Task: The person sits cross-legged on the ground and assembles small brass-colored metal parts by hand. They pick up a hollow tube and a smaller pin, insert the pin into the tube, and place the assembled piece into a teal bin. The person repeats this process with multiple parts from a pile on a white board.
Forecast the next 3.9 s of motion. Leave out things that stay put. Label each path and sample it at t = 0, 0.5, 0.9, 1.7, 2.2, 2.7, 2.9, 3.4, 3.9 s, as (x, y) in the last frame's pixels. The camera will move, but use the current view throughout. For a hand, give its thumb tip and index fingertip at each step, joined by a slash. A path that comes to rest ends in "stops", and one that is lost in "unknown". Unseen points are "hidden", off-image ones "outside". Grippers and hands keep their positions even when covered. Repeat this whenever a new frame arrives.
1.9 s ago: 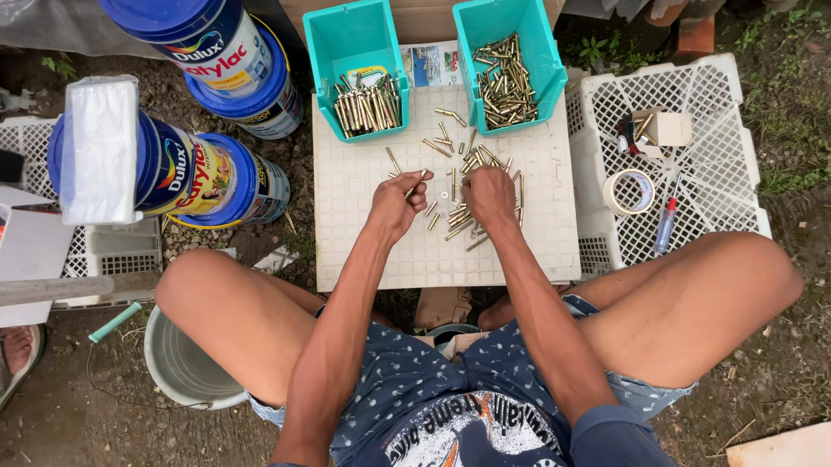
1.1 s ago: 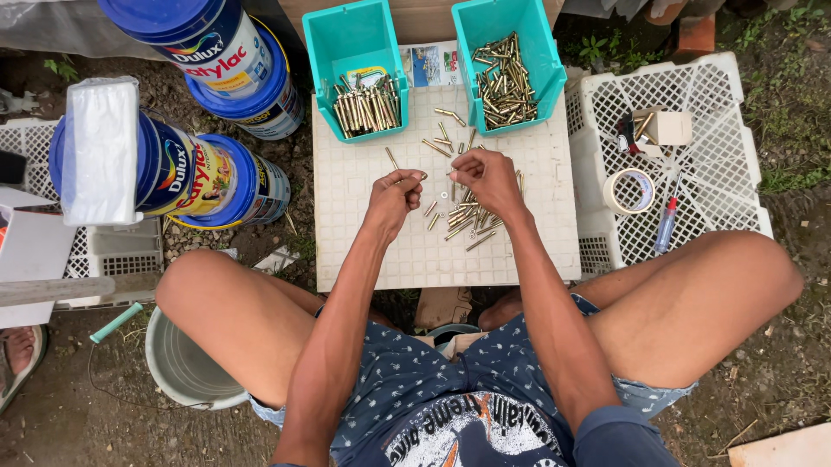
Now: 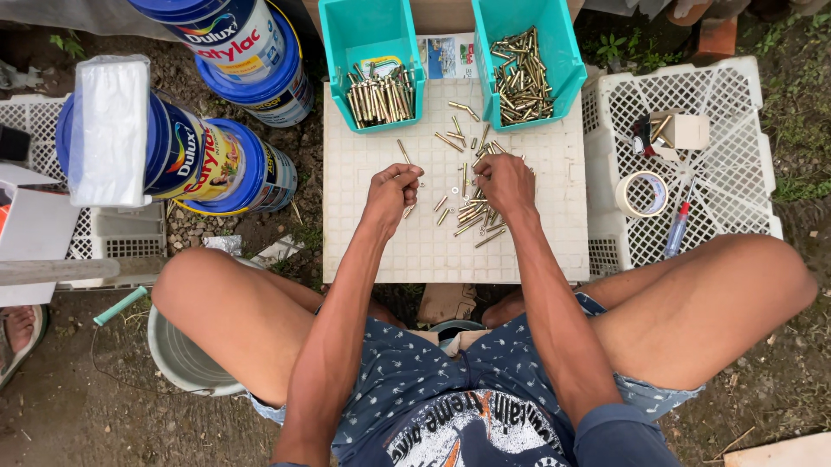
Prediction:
small silver washer: (454, 191) (454, 191) (455, 190) (444, 172) (433, 175) (435, 172) (442, 169) (417, 176) (417, 176)
left hand: (417, 172)/(421, 173) (400, 175)/(406, 174) (395, 175)/(401, 175) (400, 175)/(406, 176) (407, 174)/(413, 176) stops
right hand: (481, 182)/(476, 175) (460, 193)/(456, 187) (456, 196)/(456, 189) (441, 173)/(443, 169) (433, 178)/(431, 167) (440, 178)/(434, 164) (446, 173)/(442, 160) (423, 182)/(416, 166) (426, 180)/(414, 162)

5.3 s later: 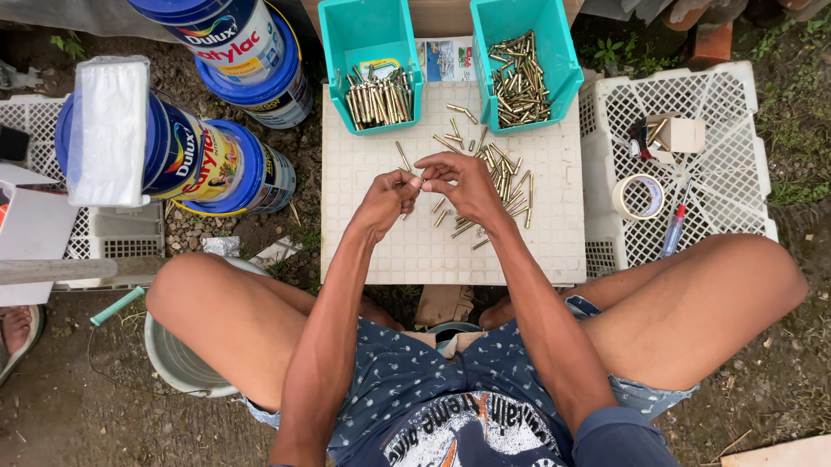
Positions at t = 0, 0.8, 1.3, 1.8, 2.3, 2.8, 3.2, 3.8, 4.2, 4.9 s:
brass anchor bolt with sleeve: (412, 183) (417, 184) (421, 182) (422, 180) (420, 179) (428, 180) (433, 167) (432, 172) (430, 175) (439, 171)
right hand: (422, 187)/(416, 162) (426, 190)/(422, 164) (430, 189)/(427, 161) (430, 188)/(427, 160) (429, 179)/(426, 168) (430, 190)/(427, 171) (447, 165)/(444, 158) (446, 157)/(454, 204) (447, 163)/(453, 194) (459, 150)/(458, 187)

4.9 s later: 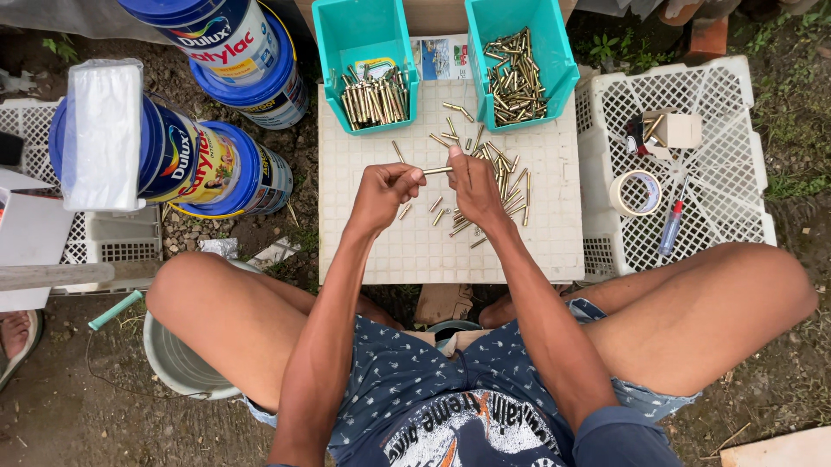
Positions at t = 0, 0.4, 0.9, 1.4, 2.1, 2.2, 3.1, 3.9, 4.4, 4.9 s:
brass anchor bolt with sleeve: (436, 170) (441, 166) (444, 172) (418, 143) (386, 112) (383, 112) hidden hidden hidden hidden
hollow brass tube: (435, 204) (435, 204) (435, 204) (435, 204) (435, 204) (435, 204) (435, 204) (408, 165) (421, 175) (418, 161)
brass threaded pin: hidden hidden hidden hidden (463, 178) (463, 178) (444, 183) (432, 165) (438, 167) (427, 155)
left hand: (420, 173)/(425, 182) (423, 170)/(429, 173) (428, 174)/(433, 176) (416, 163)/(414, 161) (391, 123)/(381, 129) (391, 123)/(380, 130) (433, 183)/(433, 177) (392, 163)/(404, 162) (417, 170)/(429, 172) (409, 167)/(416, 163)
right hand: (456, 149)/(455, 186) (457, 144)/(457, 178) (454, 148)/(464, 174) (467, 137)/(457, 170) (469, 148)/(465, 167) (474, 146)/(470, 166) (447, 191)/(447, 185) (439, 169)/(437, 160) (428, 175)/(428, 160) (461, 179)/(459, 169)

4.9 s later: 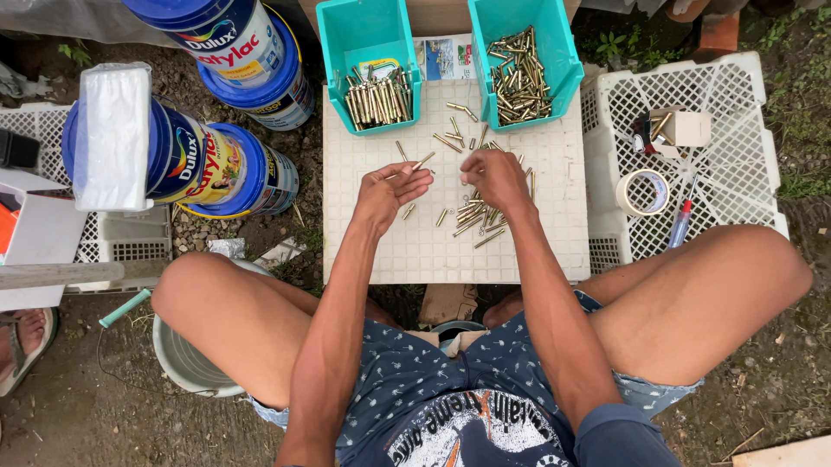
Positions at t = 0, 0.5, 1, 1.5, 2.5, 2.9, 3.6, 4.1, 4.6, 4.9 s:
hollow brass tube: (421, 162) (417, 163) (415, 161) (428, 166) (438, 162) (440, 169) (426, 174) (424, 176) (409, 175) (405, 173)
brass threaded pin: (430, 156) (426, 156) (424, 156) (437, 161) (449, 156) (449, 165) (437, 164) (435, 167) (417, 171) (414, 168)
left hand: (412, 168)/(419, 164) (408, 167)/(414, 162) (405, 165)/(411, 163) (418, 168)/(423, 166) (426, 165)/(433, 162) (430, 170)/(440, 168) (420, 164)/(436, 163) (426, 162)/(436, 165) (420, 166)/(424, 167) (413, 165)/(419, 168)
right hand: (465, 180)/(462, 170) (464, 188)/(468, 181) (480, 156)/(475, 154) (479, 150)/(482, 148) (459, 156)/(467, 156) (454, 166)/(459, 161) (451, 156)/(452, 152) (438, 171)/(437, 162) (469, 155)/(462, 148) (477, 167)/(471, 161)

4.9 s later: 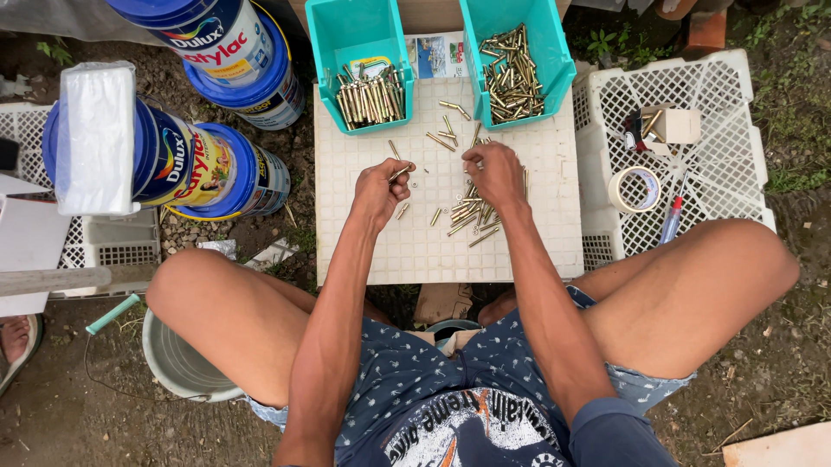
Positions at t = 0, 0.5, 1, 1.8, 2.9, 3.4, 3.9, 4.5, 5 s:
hollow brass tube: (399, 173) (377, 178) (374, 183) (404, 177) (444, 166) (436, 169) (426, 172) (439, 174) (445, 168)
brass threaded pin: (408, 167) (384, 174) (382, 178) (417, 176) (457, 166) (450, 170) (436, 172) (448, 175) (458, 168)
left hand: (407, 164)/(412, 168) (382, 172)/(388, 174) (381, 175)/(386, 178) (415, 178)/(413, 180) (424, 161)/(437, 166) (418, 162)/(429, 169) (413, 162)/(426, 169) (428, 164)/(439, 168) (428, 160)/(440, 164)
right hand: (471, 166)/(464, 160) (440, 169)/(433, 164) (416, 190)/(413, 188) (421, 177)/(420, 167) (470, 146)/(466, 171) (457, 152)/(453, 182) (439, 159)/(448, 187) (453, 154)/(456, 197) (471, 138)/(458, 188)

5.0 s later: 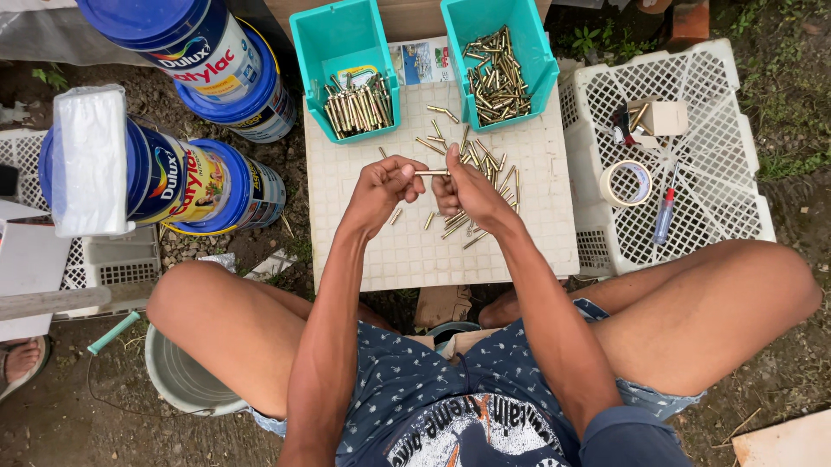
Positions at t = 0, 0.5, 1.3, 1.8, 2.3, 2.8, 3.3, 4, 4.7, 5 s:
hollow brass tube: (431, 173) (425, 177) (427, 178) (431, 174) (427, 175) (437, 179) (424, 173) (435, 167) (442, 174) (447, 188)
brass threaded pin: (444, 173) (436, 176) (439, 180) (441, 173) (437, 174) (445, 179) (435, 173) (446, 165) (449, 173) (454, 188)
left hand: (414, 166)/(426, 169) (412, 170)/(423, 172) (413, 176)/(420, 172) (416, 174)/(425, 173) (413, 172)/(421, 172) (419, 183)/(428, 187) (407, 170)/(417, 171) (421, 170)/(428, 168) (418, 183)/(432, 175) (424, 191)/(434, 186)
right hand: (454, 143)/(445, 192) (438, 159)/(444, 187) (440, 152)/(447, 190) (449, 147)/(441, 188) (443, 153)/(442, 182) (446, 159)/(452, 188) (442, 160)/(439, 191) (452, 146)/(459, 183) (452, 156)/(457, 187) (450, 175)/(459, 195)

